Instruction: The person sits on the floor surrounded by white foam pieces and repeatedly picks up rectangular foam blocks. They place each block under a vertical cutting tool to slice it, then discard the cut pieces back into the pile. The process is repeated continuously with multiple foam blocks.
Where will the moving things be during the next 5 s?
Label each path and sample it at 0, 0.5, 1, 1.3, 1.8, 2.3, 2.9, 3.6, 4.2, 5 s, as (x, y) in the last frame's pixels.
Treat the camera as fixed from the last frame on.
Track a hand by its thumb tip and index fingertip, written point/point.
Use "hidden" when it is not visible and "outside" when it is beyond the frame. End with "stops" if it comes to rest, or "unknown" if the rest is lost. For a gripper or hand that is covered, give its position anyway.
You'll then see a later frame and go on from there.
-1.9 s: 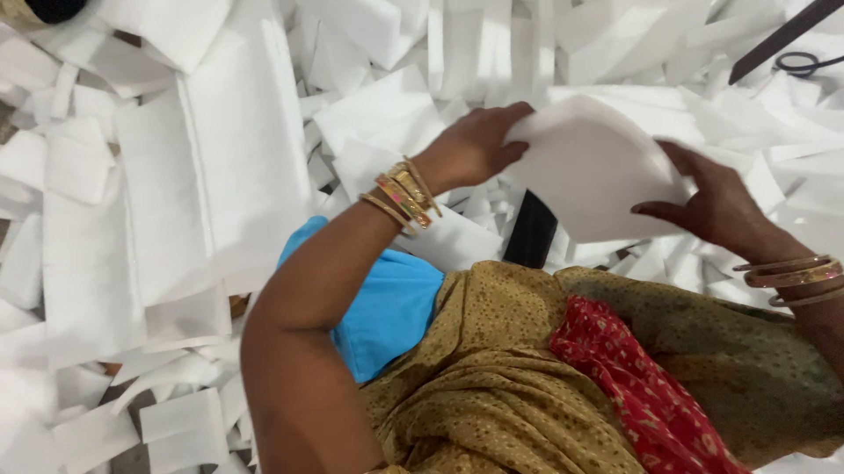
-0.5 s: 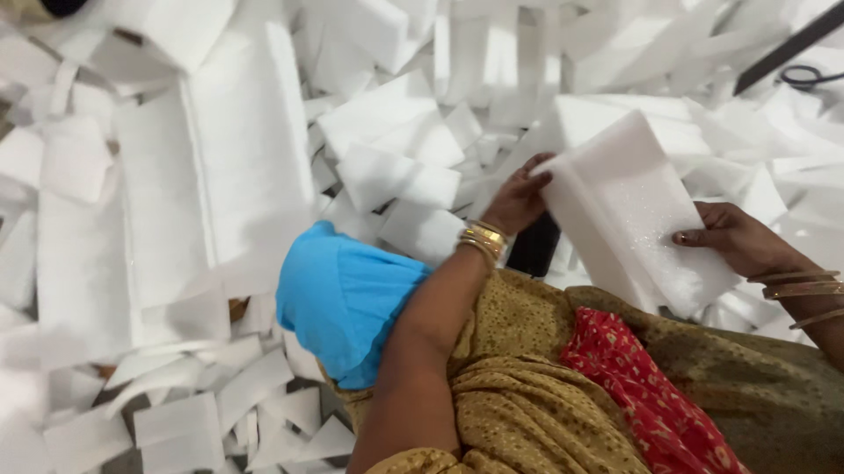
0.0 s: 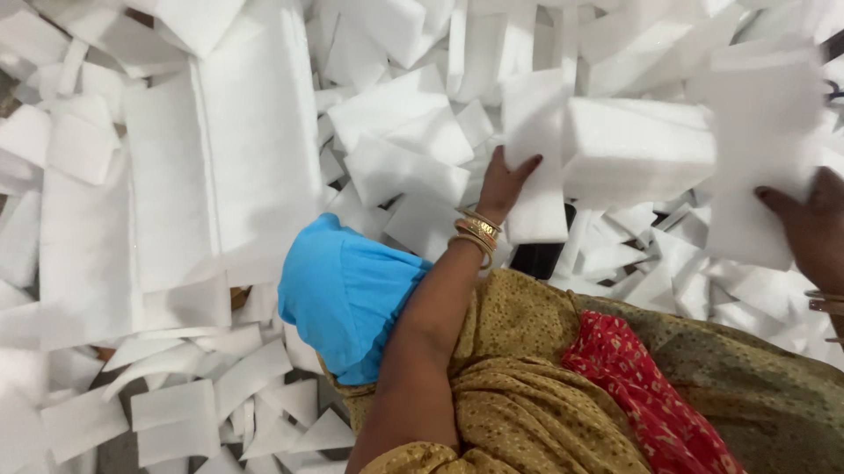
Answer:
white rectangular foam slab: (762, 155) (685, 189) (676, 205) (722, 173) (630, 197) (679, 249) (721, 291) (717, 291) (713, 295) (754, 228)
narrow white foam strip: (534, 155) (500, 217) stops
white foam sheet: (422, 226) (422, 226) (421, 226) (549, 156) (664, 170) (758, 234) (788, 281) (773, 286) (760, 287) (807, 193)
left hand: (548, 158)/(524, 141) (471, 250)/(476, 231) (474, 241)/(473, 231) (528, 161)/(505, 142) (606, 190)/(579, 136) (642, 201)/(662, 190) (713, 196)/(724, 159) (702, 202)/(694, 160) (703, 200)/(694, 165) (785, 127)/(778, 96)
right hand: (754, 189)/(765, 183) (702, 217)/(717, 197) (696, 227)/(710, 199) (733, 207)/(753, 184) (657, 254)/(687, 195) (684, 280)/(740, 209) (738, 268)/(760, 216) (758, 247)/(767, 217) (757, 248)/(763, 222) (802, 160)/(772, 162)

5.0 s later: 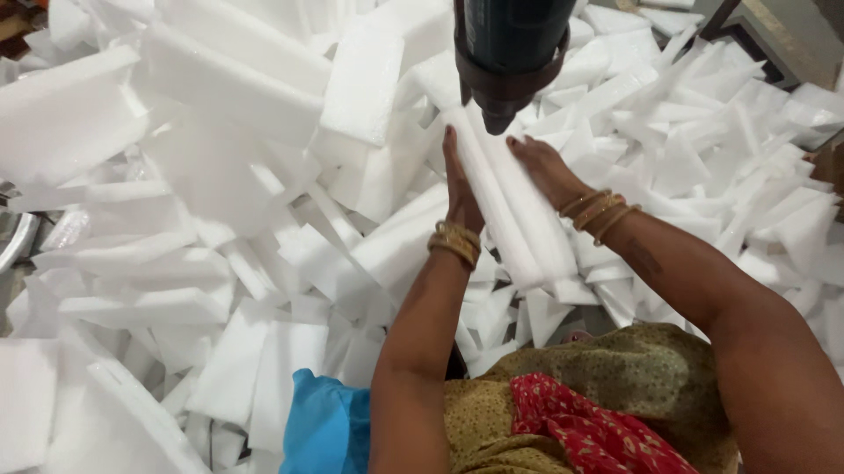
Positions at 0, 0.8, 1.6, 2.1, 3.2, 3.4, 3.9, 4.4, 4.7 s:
white rectangular foam slab: (527, 204) (569, 246) (495, 273) (430, 260) (532, 290) (540, 290) (553, 300) (552, 304) (538, 280)
white foam sheet: (493, 208) (529, 260) (471, 284) (427, 267) (524, 295) (531, 295) (544, 303) (542, 308) (532, 284)
left hand: (469, 147)/(454, 122) (484, 177)/(510, 166) (411, 224)/(404, 201) (353, 254)/(352, 239) (511, 271)/(475, 225) (520, 275)/(482, 228) (529, 280)/(492, 234) (536, 284)/(500, 237) (525, 262)/(488, 216)
right hand: (510, 142)/(501, 149) (554, 186)/(545, 184) (508, 252)/(512, 208) (493, 332)/(465, 272) (557, 234)/(520, 172) (550, 216)/(515, 175) (542, 207)/(528, 194) (560, 181)/(544, 209) (568, 149)/(544, 184)

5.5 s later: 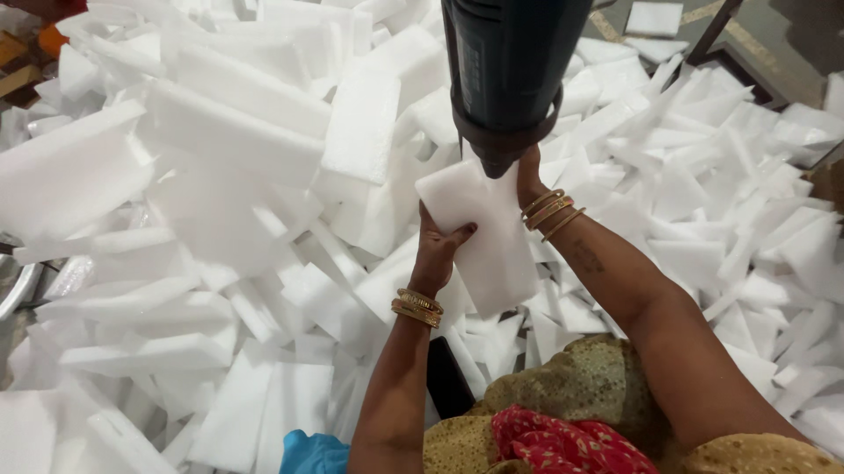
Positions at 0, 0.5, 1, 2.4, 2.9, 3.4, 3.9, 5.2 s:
white rectangular foam slab: (485, 234) (487, 260) (477, 289) (307, 270) (177, 303) (164, 327) (147, 338) (479, 378)
white foam sheet: (480, 237) (482, 263) (474, 291) (309, 274) (180, 306) (167, 329) (151, 340) (464, 387)
white foam panel: (295, 408) (295, 408) (295, 408) (295, 408) (295, 408) (295, 408) (295, 408) (555, 366)
left hand: (475, 226)/(446, 184) (479, 256)/(452, 211) (477, 286)/(445, 221) (244, 316)/(225, 287) (134, 333)/(117, 332) (117, 357)/(96, 361) (111, 374)/(76, 375) (411, 306)/(412, 279)
right hand: (522, 121)/(488, 140) (521, 152)/(495, 179) (517, 195)/(498, 212) (444, 222)/(427, 216) (408, 351)/(399, 339) (381, 382)/(360, 354) (304, 355)/(305, 318) (516, 248)/(495, 230)

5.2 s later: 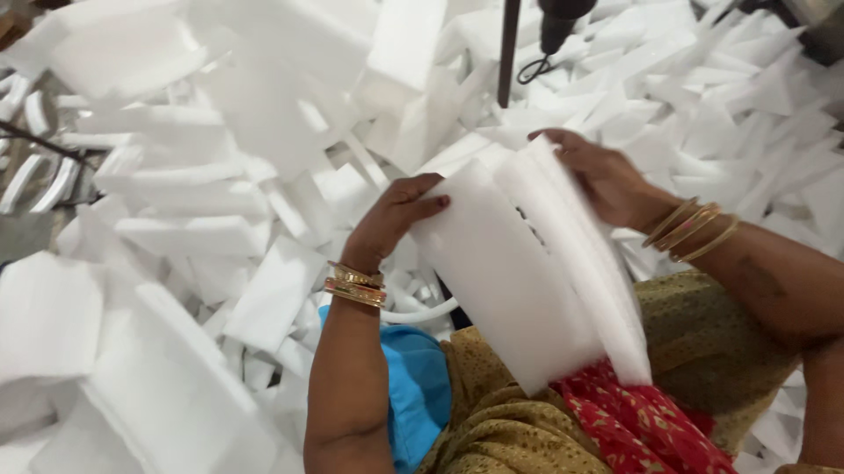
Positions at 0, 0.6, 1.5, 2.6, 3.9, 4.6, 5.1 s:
white rectangular foam slab: (504, 279) (548, 291) (555, 293) (541, 193) (545, 262) (417, 162) (475, 186)
white foam sheet: (488, 287) (521, 306) (525, 308) (518, 204) (515, 277) (411, 156) (457, 179)
white foam panel: (587, 253) (618, 268) (601, 260) (598, 163) (589, 240) (428, 173) (485, 193)
left hand: (446, 201)/(446, 183) (492, 203)/(483, 197) (500, 208)/(509, 201) (507, 99)/(515, 96) (495, 176)/(497, 174) (359, 210)/(362, 207) (422, 271)/(428, 271)
right hand: (556, 153)/(534, 141) (573, 183)/(541, 172) (559, 192)/(531, 165) (564, 94)/(536, 109) (543, 167)/(523, 133) (530, 178)/(524, 149) (568, 155)/(581, 131)

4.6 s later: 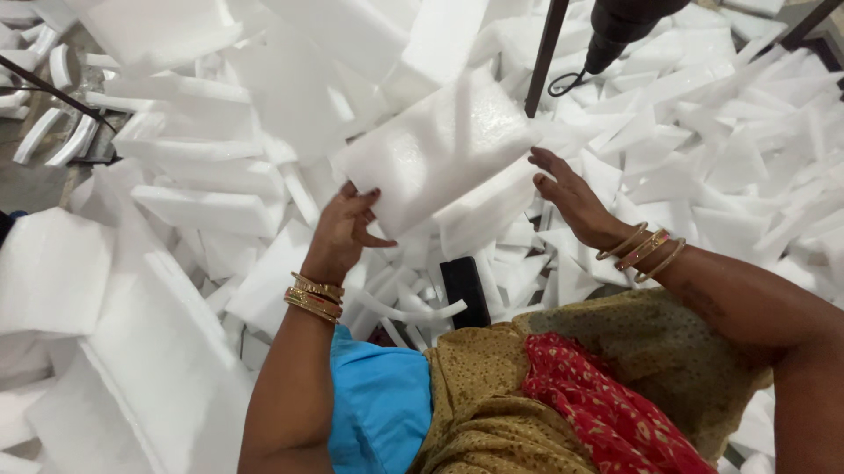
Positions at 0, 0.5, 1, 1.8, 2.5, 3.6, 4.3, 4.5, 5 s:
white rectangular foam slab: (435, 151) (487, 181) (536, 240) (525, 308) (523, 313) (549, 226) (572, 140) (568, 140) (548, 188)
white foam sheet: (430, 145) (471, 172) (507, 232) (482, 305) (479, 310) (509, 222) (532, 137) (529, 136) (509, 185)
white foam panel: (446, 161) (496, 187) (546, 244) (534, 308) (533, 313) (560, 227) (584, 144) (580, 140) (557, 188)
left hand: (374, 190)/(376, 189) (427, 256)/(432, 257) (423, 324)/(433, 334) (493, 216)/(493, 196) (479, 209)/(486, 206) (523, 156)/(517, 123) (544, 87)/(543, 56) (543, 82)/(545, 48) (533, 121)/(530, 101)
right hand: (541, 179)/(538, 152) (579, 162)/(595, 141) (602, 161)/(600, 153) (550, 217)/(538, 202) (543, 240)/(521, 214) (585, 181)/(571, 151) (610, 113)/(603, 79) (612, 108)/(607, 76) (578, 139)/(571, 115)

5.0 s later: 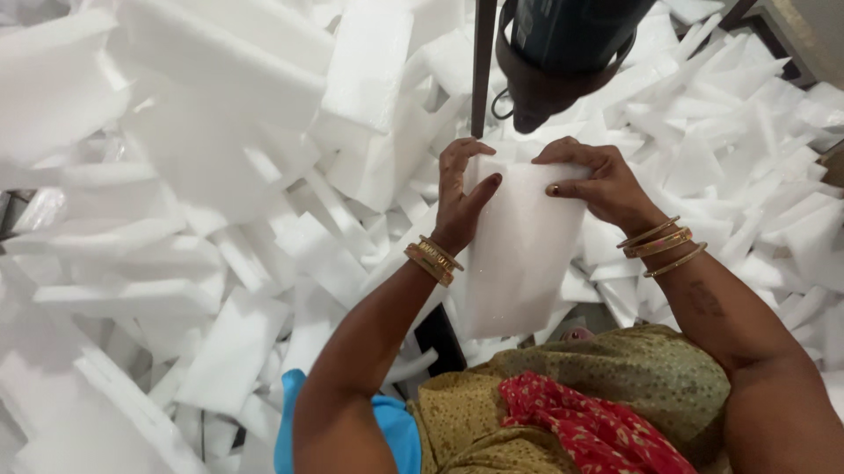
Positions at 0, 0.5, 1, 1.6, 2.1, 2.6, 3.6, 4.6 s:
white rectangular foam slab: (525, 248) (495, 325) (475, 351) (484, 316) (482, 366) (471, 297) (437, 351) (378, 270)
white foam sheet: (483, 248) (447, 335) (427, 357) (437, 316) (439, 362) (424, 295) (414, 347) (358, 271)
white foam panel: (534, 248) (511, 325) (491, 350) (498, 319) (496, 368) (496, 301) (465, 357) (395, 269)
left hand: (499, 179)/(492, 153) (475, 241)/(454, 218) (465, 267)/(433, 236) (437, 263)/(418, 218) (432, 246)/(421, 199) (371, 224)/(382, 201) (393, 319)/(401, 293) (348, 237)/(344, 249)
right hand: (549, 194)/(539, 167) (522, 250)/(507, 224) (505, 281)/(494, 256) (534, 253)/(530, 229) (505, 283)/(497, 263) (501, 351)/(495, 329) (511, 301)/(508, 275) (584, 296)/(571, 268)

